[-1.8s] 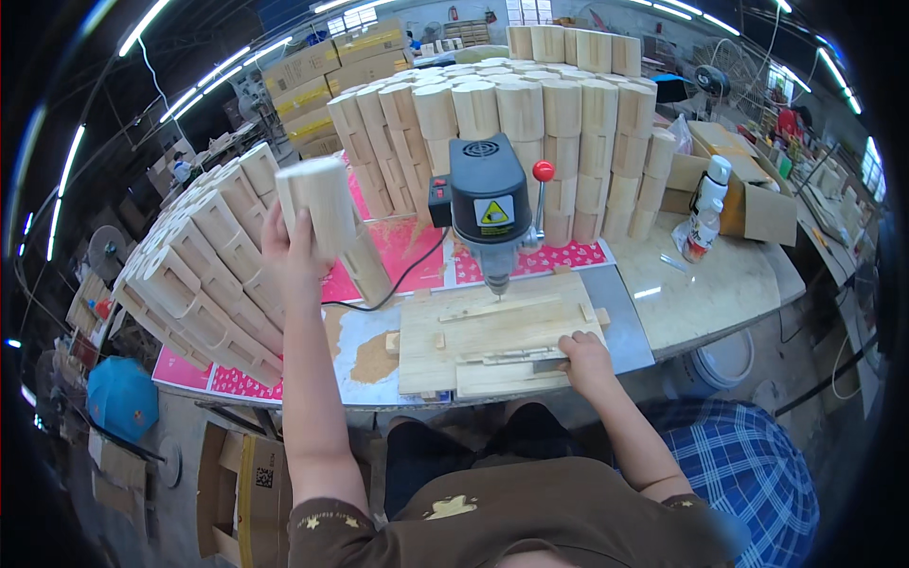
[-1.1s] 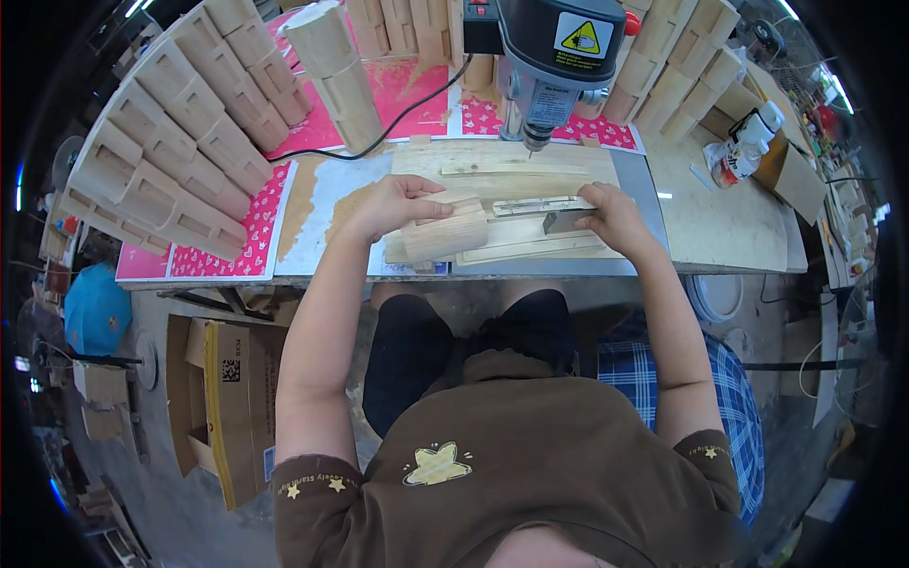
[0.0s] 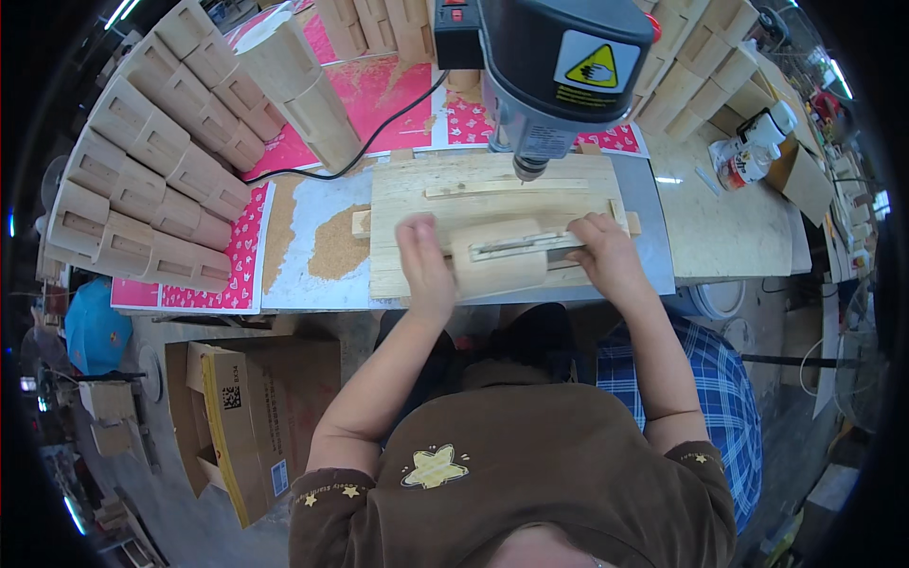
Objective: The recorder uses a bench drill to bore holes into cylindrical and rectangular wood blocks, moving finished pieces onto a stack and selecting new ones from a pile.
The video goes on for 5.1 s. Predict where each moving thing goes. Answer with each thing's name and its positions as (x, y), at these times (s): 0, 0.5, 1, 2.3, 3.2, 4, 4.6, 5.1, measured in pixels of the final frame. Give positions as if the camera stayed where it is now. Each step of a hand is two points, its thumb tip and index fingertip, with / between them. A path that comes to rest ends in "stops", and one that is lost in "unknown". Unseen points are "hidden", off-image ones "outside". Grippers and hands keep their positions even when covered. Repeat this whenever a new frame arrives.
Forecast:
slotted wooden cylinder: (498, 258) (500, 203) (501, 206) (539, 206) (532, 203) (535, 198) (422, 257) (445, 271)
wooden drilling jig with guide arm: (551, 258) (545, 210) (545, 211) (580, 211) (575, 209) (582, 204) (537, 259) (545, 264)
drill feed lever with red knob: (652, 33) (651, 23) (650, 15) (652, 30) (619, 174) (655, 32) (655, 32) hidden
left hand: (434, 227)/(433, 213) (488, 250)/(463, 205) (477, 247)/(464, 209) (509, 244)/(496, 208) (501, 240)/(488, 205) (514, 234)/(496, 206) (394, 254)/(392, 264) (421, 256)/(411, 280)
right hand: (575, 255)/(573, 234) (572, 209)/(566, 182) (660, 8)/outside (636, 9)/(635, 15) (617, 192)/(611, 187) (597, 209)/(599, 184) (589, 250)/(595, 229) (587, 254)/(591, 233)

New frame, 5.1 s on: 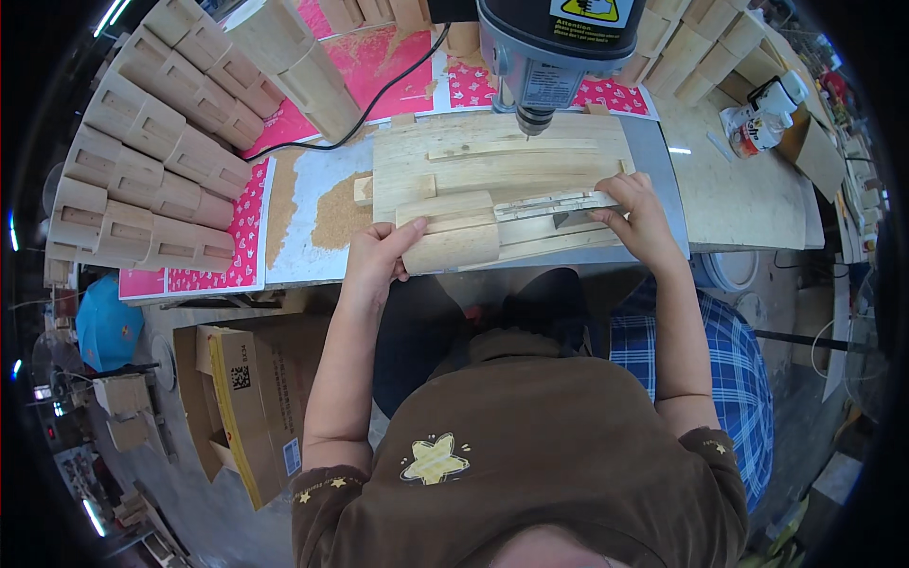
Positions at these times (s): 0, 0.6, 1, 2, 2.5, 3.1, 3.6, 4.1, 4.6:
slotted wooden cylinder: (449, 233) (518, 161) (498, 169) (499, 171) (527, 164) (531, 163) (529, 161) (521, 165) (425, 243)
wooden drilling jig with guide arm: (554, 224) (565, 166) (546, 170) (548, 174) (574, 168) (578, 168) (574, 165) (571, 171) (541, 219)
drill feed lever with red knob: hidden hidden hidden (618, 119) (618, 115) (618, 109) (643, 25) outside outside
left hand: (423, 217)/(413, 244) (501, 215)/(474, 174) (477, 213)/(458, 172) (478, 214)/(462, 172) (504, 208)/(486, 168) (509, 205)/(492, 170) (507, 203)/(488, 165) (492, 201)/(482, 178) (386, 228)/(390, 248)
right hand: (597, 214)/(600, 192) (587, 168)/(588, 138) (583, 138)/(594, 104) (604, 152)/(597, 141) outside (614, 150)/(608, 142) outside (590, 166)/(590, 143) (582, 209)/(582, 185)

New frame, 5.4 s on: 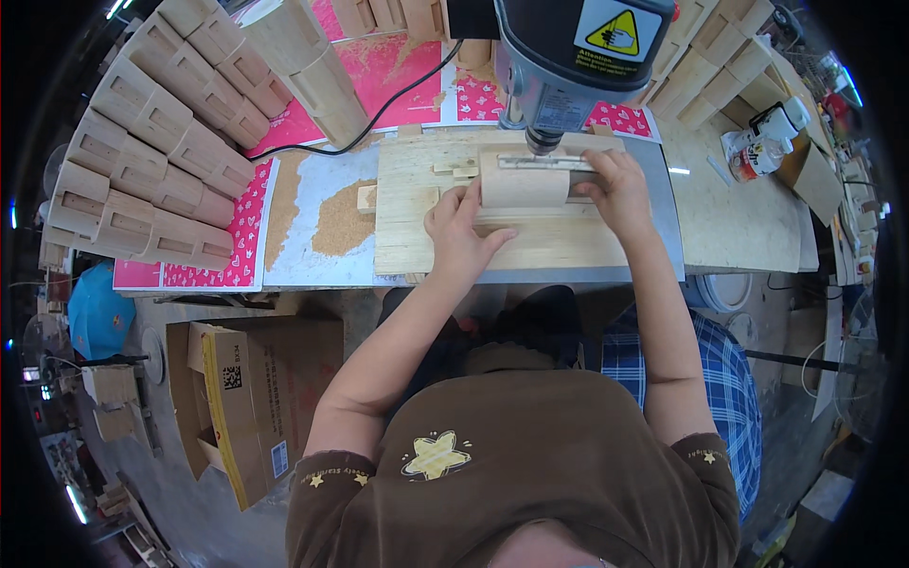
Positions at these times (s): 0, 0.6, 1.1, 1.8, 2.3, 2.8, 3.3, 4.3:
slotted wooden cylinder: (524, 177) (510, 181) (505, 185) (542, 181) (537, 182) (539, 179) (540, 177) (247, 154)
wooden drilling jig with guide arm: (570, 183) (556, 187) (551, 189) (587, 187) (582, 188) (585, 185) (584, 186) (543, 249)
drill feed lever with red knob: (675, 16) (649, 82) (627, 131) (633, 129) (639, 127) (649, 120) (665, 10) (665, 10)
left hand: (505, 229)/(480, 185) (492, 225)/(471, 179) (486, 226)/(465, 180) (515, 220)/(499, 176) (511, 223)/(496, 181) (514, 220)/(499, 179) (519, 213)/(504, 188) (246, 165)/(240, 150)
right hand: (582, 187)/(585, 158) outside (628, 171)/(620, 160) outside (641, 161)/(635, 164) (657, 120)/(655, 129) (637, 90)/(623, 89) (606, 249)/(612, 224)

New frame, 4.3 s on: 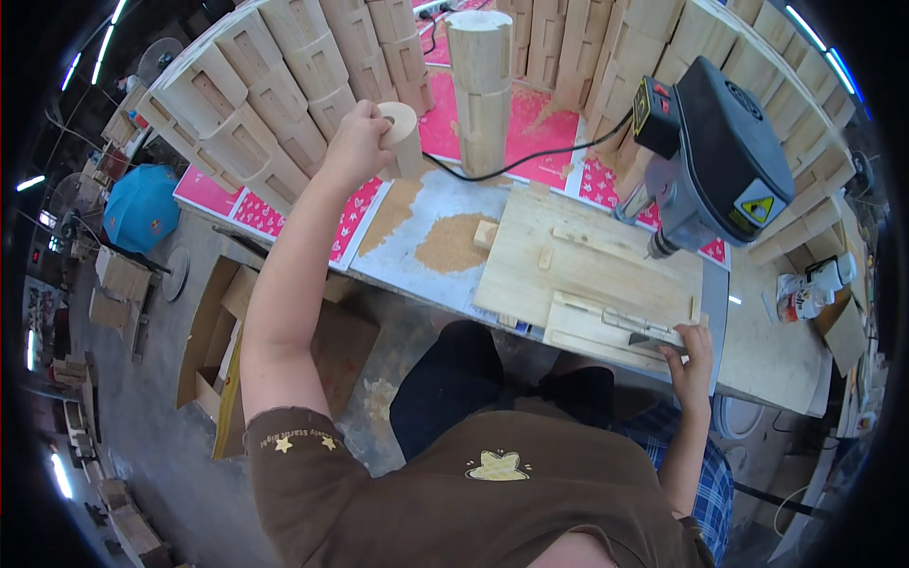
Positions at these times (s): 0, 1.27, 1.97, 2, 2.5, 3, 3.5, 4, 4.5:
slotted wooden cylinder: (398, 141) (417, 112) stops
slotted wooden cylinder: (480, 53) (481, 46) (551, 310) (548, 315) (586, 319) (630, 279) (605, 267) stops
wooden drilling jig with guide arm: (616, 334) (617, 332) (624, 331) (624, 330) (624, 333) (656, 298) (638, 283) stops
drill feed lever with red knob: (784, 183) (784, 183) (784, 183) (784, 183) (784, 183) (784, 183) (784, 183) (769, 239) (719, 264)
left hand: (390, 150)/(389, 134) (510, 69)/(440, 38) (544, 299)/(543, 273) (545, 301)/(544, 275) (583, 288)/(577, 275) (592, 305)/(586, 274) (575, 295)/(575, 253) stops
right hand: (666, 349)/(679, 331) (661, 351)/(675, 334) (658, 344)/(672, 325) (659, 342)/(672, 324) (655, 339)/(666, 319) (669, 305)/(681, 285) (706, 267)/(717, 252) (783, 212)/(777, 214) (694, 287)/(696, 280)

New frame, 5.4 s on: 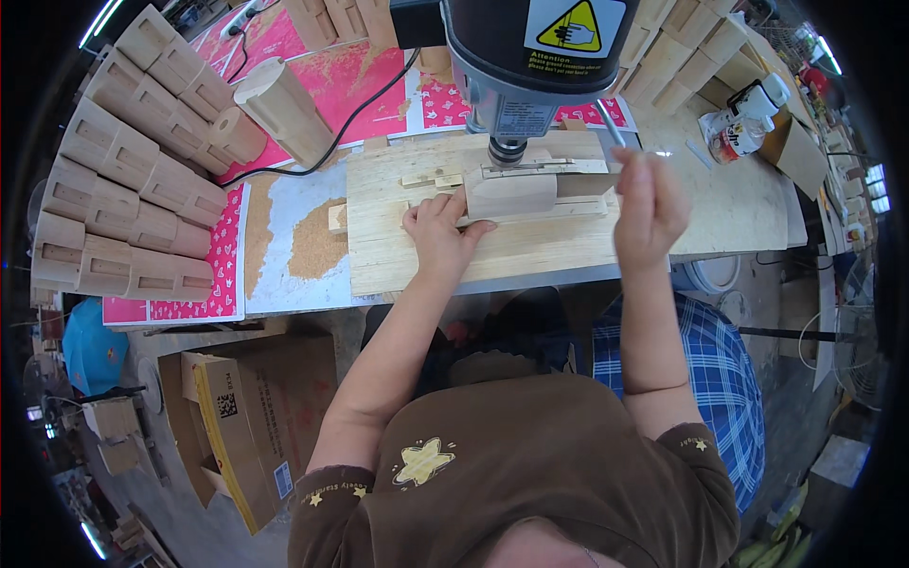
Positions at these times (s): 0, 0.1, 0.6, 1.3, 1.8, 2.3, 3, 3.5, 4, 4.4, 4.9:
slotted wooden cylinder: (510, 186) (511, 185) (510, 185) (490, 191) (407, 253) (431, 246) (493, 184) (472, 188) (476, 189) (476, 186) (508, 181)
wooden drilling jig with guide arm: (557, 187) (557, 188) (556, 186) (542, 193) (522, 229) (527, 236) (543, 185) (521, 189) (525, 190) (525, 186) (556, 185)
drill feed lever with red knob: (609, 125) (599, 134) (632, 89) (633, 3) (633, 3) (633, 3) (633, 3) (633, 3) (608, 118) (593, 127) (597, 128)
left hand: (491, 228)/(469, 189) (491, 228)/(469, 188) (489, 226)/(468, 191) (465, 233)/(449, 203) (373, 229)/(379, 251) (400, 223)/(401, 251) (480, 243)/(450, 197) (456, 232)/(436, 196) (458, 232)/(437, 192) (458, 231)/(438, 191) (486, 225)/(469, 187)
right hand: (626, 156)/(615, 156) (599, 177)/(592, 172) (647, 62)/(639, 59) (566, 187)/(567, 163) (564, 217)/(568, 193) (566, 227)/(571, 202) (550, 185)/(553, 155) (667, 14)/(666, 0) (636, 124)/(630, 127) (579, 170)/(575, 153) outside

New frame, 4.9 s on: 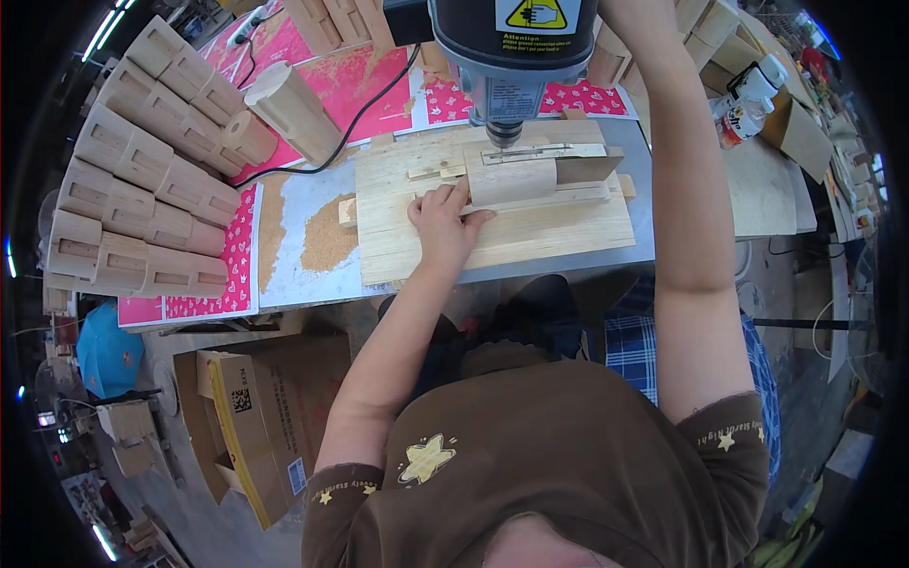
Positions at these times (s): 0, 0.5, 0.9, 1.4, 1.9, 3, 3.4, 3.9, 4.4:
slotted wooden cylinder: (510, 170) (510, 171) (509, 171) (507, 170) (377, 244) (490, 172) (476, 178) (477, 178) (483, 177)
wooden drilling jig with guide arm: (557, 172) (557, 173) (555, 171) (552, 170) (524, 222) (536, 170) (523, 176) (526, 177) (530, 176)
drill feed lever with red knob: (586, 108) (590, 107) (595, 98) hidden hidden hidden hidden (590, 89) (585, 107)
left hand: (490, 214)/(472, 177) (488, 215)/(471, 180) (488, 215)/(469, 180) (488, 211)/(471, 185) (362, 263)/(353, 266) (478, 228)/(444, 180) (465, 225)/(440, 182) stops
right hand: outside (589, 148)/(584, 147) (606, 115)/(601, 111) (591, 65)/(586, 60) (567, 212)/(576, 189) (551, 171)/(552, 132) (628, 27)/outside (624, 87)/(619, 93) (594, 146)/(587, 124)

